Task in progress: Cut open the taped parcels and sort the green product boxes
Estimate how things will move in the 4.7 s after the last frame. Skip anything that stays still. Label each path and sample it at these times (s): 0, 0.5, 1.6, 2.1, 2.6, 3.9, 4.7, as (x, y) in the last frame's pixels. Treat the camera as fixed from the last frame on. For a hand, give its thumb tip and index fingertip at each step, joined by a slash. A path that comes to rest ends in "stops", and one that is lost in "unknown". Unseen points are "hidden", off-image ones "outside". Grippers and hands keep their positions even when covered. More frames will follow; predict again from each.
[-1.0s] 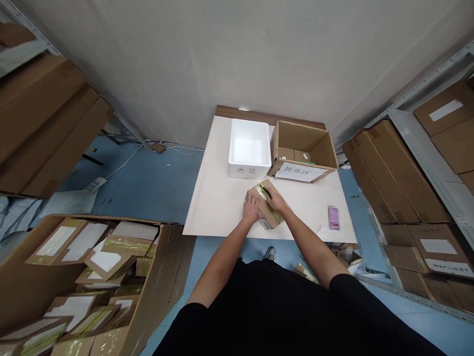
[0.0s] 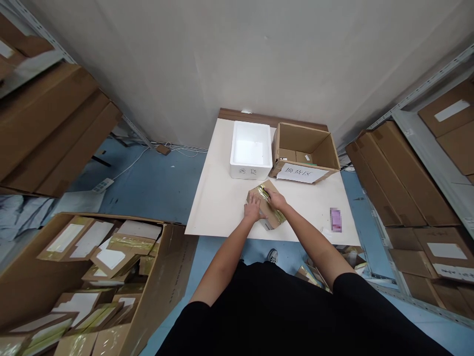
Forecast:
taped cardboard parcel: (267, 205) (269, 203) (282, 204) (280, 203) (280, 203) (271, 202) (273, 205)
yellow and black utility knife: (267, 195) (275, 204) (307, 217) (306, 214) (309, 225) (289, 204) (303, 218)
left hand: (268, 218)/(260, 197) (269, 217)/(260, 197) (284, 217)/(273, 204) (283, 218)/(282, 207) (283, 218)/(281, 207) (262, 213)/(258, 219) (279, 223)/(282, 205)
right hand: (267, 198)/(264, 188) (274, 208)/(270, 199) (307, 218)/(306, 212) (306, 218)/(303, 210) (309, 228)/(307, 220) (279, 211)/(289, 202) (302, 220)/(301, 215)

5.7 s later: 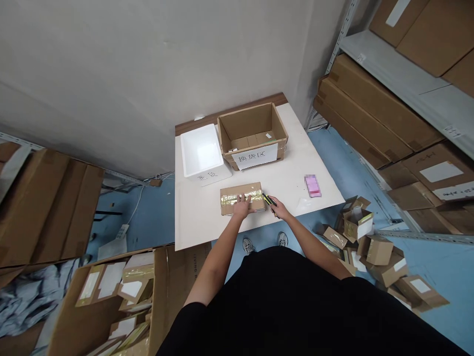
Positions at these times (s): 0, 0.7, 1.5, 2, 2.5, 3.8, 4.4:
taped cardboard parcel: (241, 199) (242, 198) (232, 203) (234, 206) (234, 208) (234, 209) (222, 211)
yellow and black utility knife: (269, 201) (285, 195) (288, 199) stops
left hand: (257, 210)/(250, 196) (257, 210)/(250, 195) (240, 213)/(228, 206) (222, 215)/(218, 205) (227, 218)/(219, 209) (217, 216)/(217, 204) (219, 223)/(222, 224)
right hand: (269, 204)/(268, 196) (287, 198)/(287, 196) (246, 195)/(249, 187) (230, 210)/(242, 193) (239, 202)/(238, 188) (248, 205)/(247, 203) (232, 200)/(235, 195)

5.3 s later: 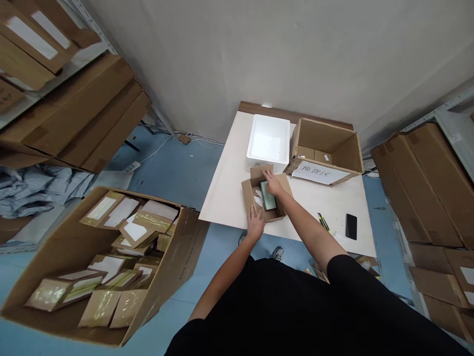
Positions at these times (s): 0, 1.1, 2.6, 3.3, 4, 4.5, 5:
taped cardboard parcel: (265, 197) (261, 197) (255, 194) stops
green product box: (268, 196) (260, 191) (307, 210) (307, 207) stops
left hand: (266, 222)/(264, 222) (260, 226)/(259, 226) (304, 208)/(306, 204) (302, 205)/(305, 202) (302, 214)/(303, 202) (308, 212)/(302, 201) (306, 212)/(303, 202)
right hand: (268, 187)/(262, 173) (255, 199)/(261, 185) unknown

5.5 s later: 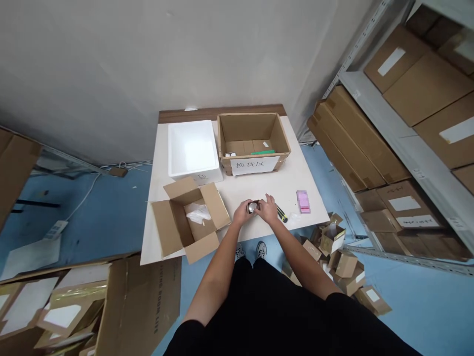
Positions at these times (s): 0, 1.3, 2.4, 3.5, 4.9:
green product box: (253, 208) (260, 219) (260, 219) (253, 209) (247, 210)
light blue bottle with silver cap: (252, 208) (262, 194) (258, 189) (253, 203) hidden
left hand: (254, 214)/(253, 201) (272, 190)/(252, 163) (263, 183)/(256, 161) (255, 206)/(259, 195) (245, 215)/(247, 206)
right hand: (254, 210)/(256, 204) (267, 196)/(264, 173) (259, 207)/(265, 176) (261, 205)/(261, 212) (253, 213)/(255, 205)

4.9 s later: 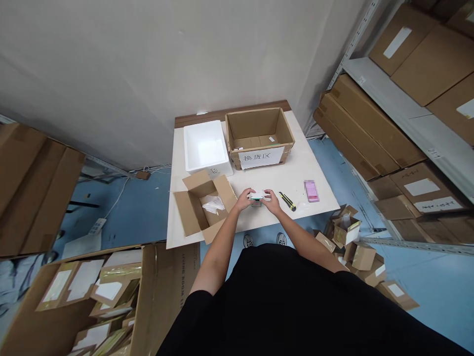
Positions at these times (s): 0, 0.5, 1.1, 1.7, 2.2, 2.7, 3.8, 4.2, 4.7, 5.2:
taped cardboard parcel: (205, 205) (205, 205) (205, 205) (205, 205) (205, 205) (205, 205) (221, 196) (314, 183) (425, 254) hidden
green product box: (256, 199) (257, 198) (258, 195) (249, 157) (244, 140) (253, 140) stops
left hand: (254, 202)/(256, 194) (255, 201)/(256, 196) (257, 194)/(253, 186) (243, 156)/(237, 145) (244, 133)/(236, 123) (220, 147)/(215, 136) (223, 226)/(226, 226) (302, 215)/(305, 218) (391, 266)/(400, 268) (370, 243)/(381, 236)
right hand: (261, 200)/(263, 193) (262, 201)/(261, 199) (259, 195)/(261, 187) (250, 156)/(252, 145) (253, 134)/(252, 124) (231, 149)/(228, 136) (242, 218)/(242, 218) (320, 219)/(320, 218) (408, 288)/(411, 285) (407, 266)/(421, 261)

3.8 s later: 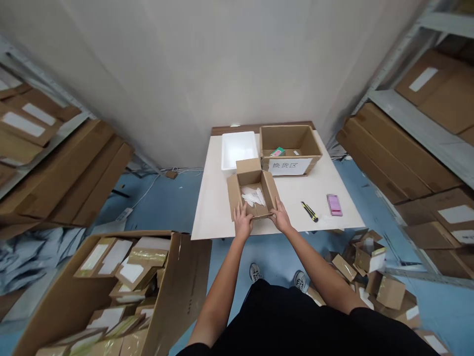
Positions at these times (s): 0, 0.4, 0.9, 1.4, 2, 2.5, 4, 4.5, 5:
taped cardboard parcel: (252, 193) (346, 191) outside hidden hidden hidden hidden hidden hidden
small parcel with yellowish tape: (148, 257) (148, 257) (148, 257) (148, 257) (148, 257) (148, 257) (138, 255) (134, 229) (238, 196)
left hand: (251, 220)/(254, 220) (331, 219)/(333, 222) (430, 289)/(443, 294) (404, 260)/(417, 254) (268, 209)/(268, 197) (150, 269)/(139, 260) (142, 263)/(143, 253) (135, 238)/(122, 231) (232, 196)/(225, 186)
right hand: (269, 216)/(269, 216) (349, 227)/(349, 225) (454, 320)/(457, 317) (451, 292)/(467, 288) (290, 205)/(290, 190) (169, 248)/(156, 238) (149, 252)/(146, 248) (149, 228)/(150, 214) (248, 195)/(246, 186)

